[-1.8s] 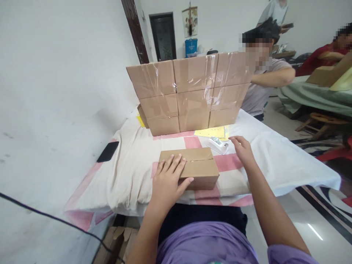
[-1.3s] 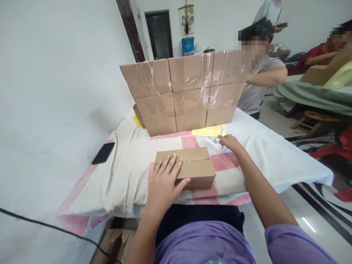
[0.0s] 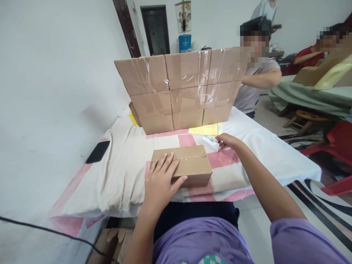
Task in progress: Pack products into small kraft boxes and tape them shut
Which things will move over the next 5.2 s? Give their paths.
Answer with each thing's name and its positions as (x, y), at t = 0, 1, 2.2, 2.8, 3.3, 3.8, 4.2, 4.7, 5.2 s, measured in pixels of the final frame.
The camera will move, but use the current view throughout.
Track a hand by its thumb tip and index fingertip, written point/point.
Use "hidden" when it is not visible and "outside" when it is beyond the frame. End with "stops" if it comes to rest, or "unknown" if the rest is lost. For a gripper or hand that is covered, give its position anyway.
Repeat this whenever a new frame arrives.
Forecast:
right hand: (213, 141)/(215, 141) (220, 141)/(221, 142) (225, 139)/(224, 138) (214, 134)/(213, 136) (214, 133)/(215, 135) (214, 138)/(216, 140) (218, 139)/(220, 141) (220, 146)/(220, 141) (222, 146)/(221, 142)

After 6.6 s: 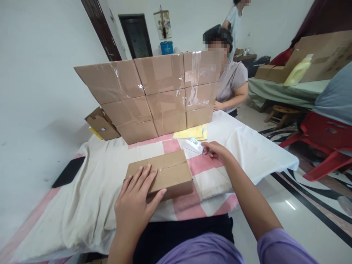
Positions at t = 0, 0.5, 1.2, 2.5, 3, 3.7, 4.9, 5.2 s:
left hand: (161, 187)/(156, 169) (161, 187)/(156, 169) (161, 187)/(156, 169) (161, 186)/(157, 170) (160, 186)/(156, 169) (167, 184)/(160, 170) (170, 184)/(161, 168) (170, 185)/(160, 168)
right hand: (200, 144)/(205, 150) (203, 143)/(205, 150) (204, 145)/(205, 147) (202, 149)/(205, 151) (202, 150)/(205, 152) (197, 152)/(197, 153) (169, 160)/(174, 142) (169, 156)/(172, 143)

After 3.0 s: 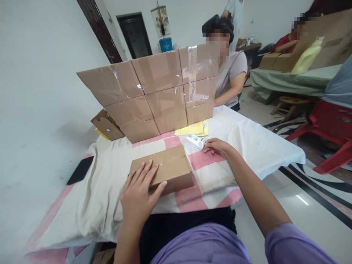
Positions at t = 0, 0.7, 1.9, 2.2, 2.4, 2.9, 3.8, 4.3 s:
left hand: (162, 181)/(157, 165) (168, 179)/(161, 165) (171, 179)/(162, 164) (170, 179)/(161, 164) (170, 179)/(161, 164) (173, 178)/(163, 163) (169, 177)/(164, 164) (168, 177)/(164, 163)
right hand: (203, 146)/(206, 147) (195, 147)/(196, 148) (169, 156)/(174, 139) (168, 153)/(173, 140) (169, 154)/(171, 143) (171, 155)/(172, 142) (169, 156)/(170, 150) (171, 155)/(171, 153)

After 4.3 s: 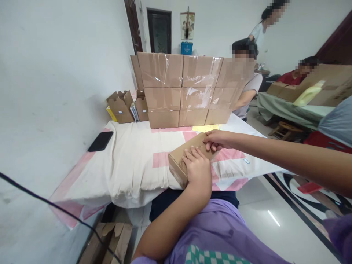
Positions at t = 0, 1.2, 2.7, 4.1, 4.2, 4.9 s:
closed small kraft box: (193, 156) (193, 157) (197, 153) (182, 154) stops
small blue-bordered white label: (247, 161) (247, 161) (248, 158) (213, 155) stops
left hand: (202, 159)/(196, 148) (202, 159)/(196, 149) (206, 162)/(197, 149) (172, 163)/(179, 148) stops
right hand: (203, 143)/(201, 142) (204, 145)/(207, 146) (248, 162)/(247, 163) (203, 159)/(203, 157) (202, 159)/(203, 157) (201, 158)/(197, 145)

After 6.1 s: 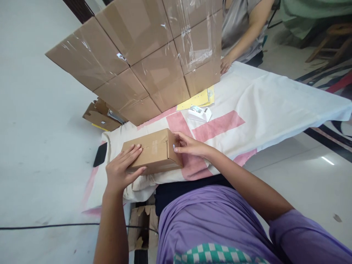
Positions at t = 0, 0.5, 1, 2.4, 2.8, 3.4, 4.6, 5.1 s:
closed small kraft box: (152, 153) (151, 153) (146, 150) hidden (169, 64) hidden hidden hidden
open small kraft box: (101, 116) (101, 116) (101, 116) (101, 116) (101, 116) (99, 114) (96, 131) (155, 123)
yellow product carton: (98, 127) (98, 127) (98, 127) (98, 127) (98, 127) (98, 123) hidden (153, 114)
small blue-bordered white label: (174, 147) (174, 148) (172, 146) hidden (171, 65) hidden hidden hidden
left hand: (144, 165)/(142, 149) (145, 165)/(143, 149) (144, 162)/(142, 146) (136, 146)/(137, 145) (105, 133)/(100, 134) (100, 124)/(101, 124) unknown
right hand: (173, 150)/(167, 135) (174, 147)/(168, 135) (176, 170)/(171, 131) unknown

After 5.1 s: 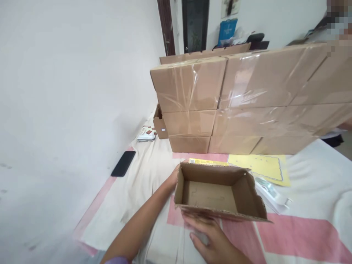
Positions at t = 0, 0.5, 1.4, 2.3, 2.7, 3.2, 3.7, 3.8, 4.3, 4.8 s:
yellow product carton: (208, 162) (204, 162) (205, 135) (222, 196) (219, 187) (213, 188) stops
left hand: (193, 169)/(195, 165) (193, 165)/(199, 158) (177, 141)/(191, 131) (207, 194)/(212, 189) (201, 188)/(207, 178) (195, 189)/(201, 177) (194, 193)/(196, 187) (194, 194)/(197, 187) (195, 197)/(197, 186) (172, 217)/(174, 187)
right hand: (192, 236)/(181, 216) (202, 250)/(186, 232) (199, 255)/(185, 240) (201, 257)/(185, 238) (200, 257)/(185, 238) (200, 258)/(184, 239) (199, 257)/(183, 237) (199, 257)/(183, 237) (197, 255)/(183, 237) (293, 252)/(285, 217)

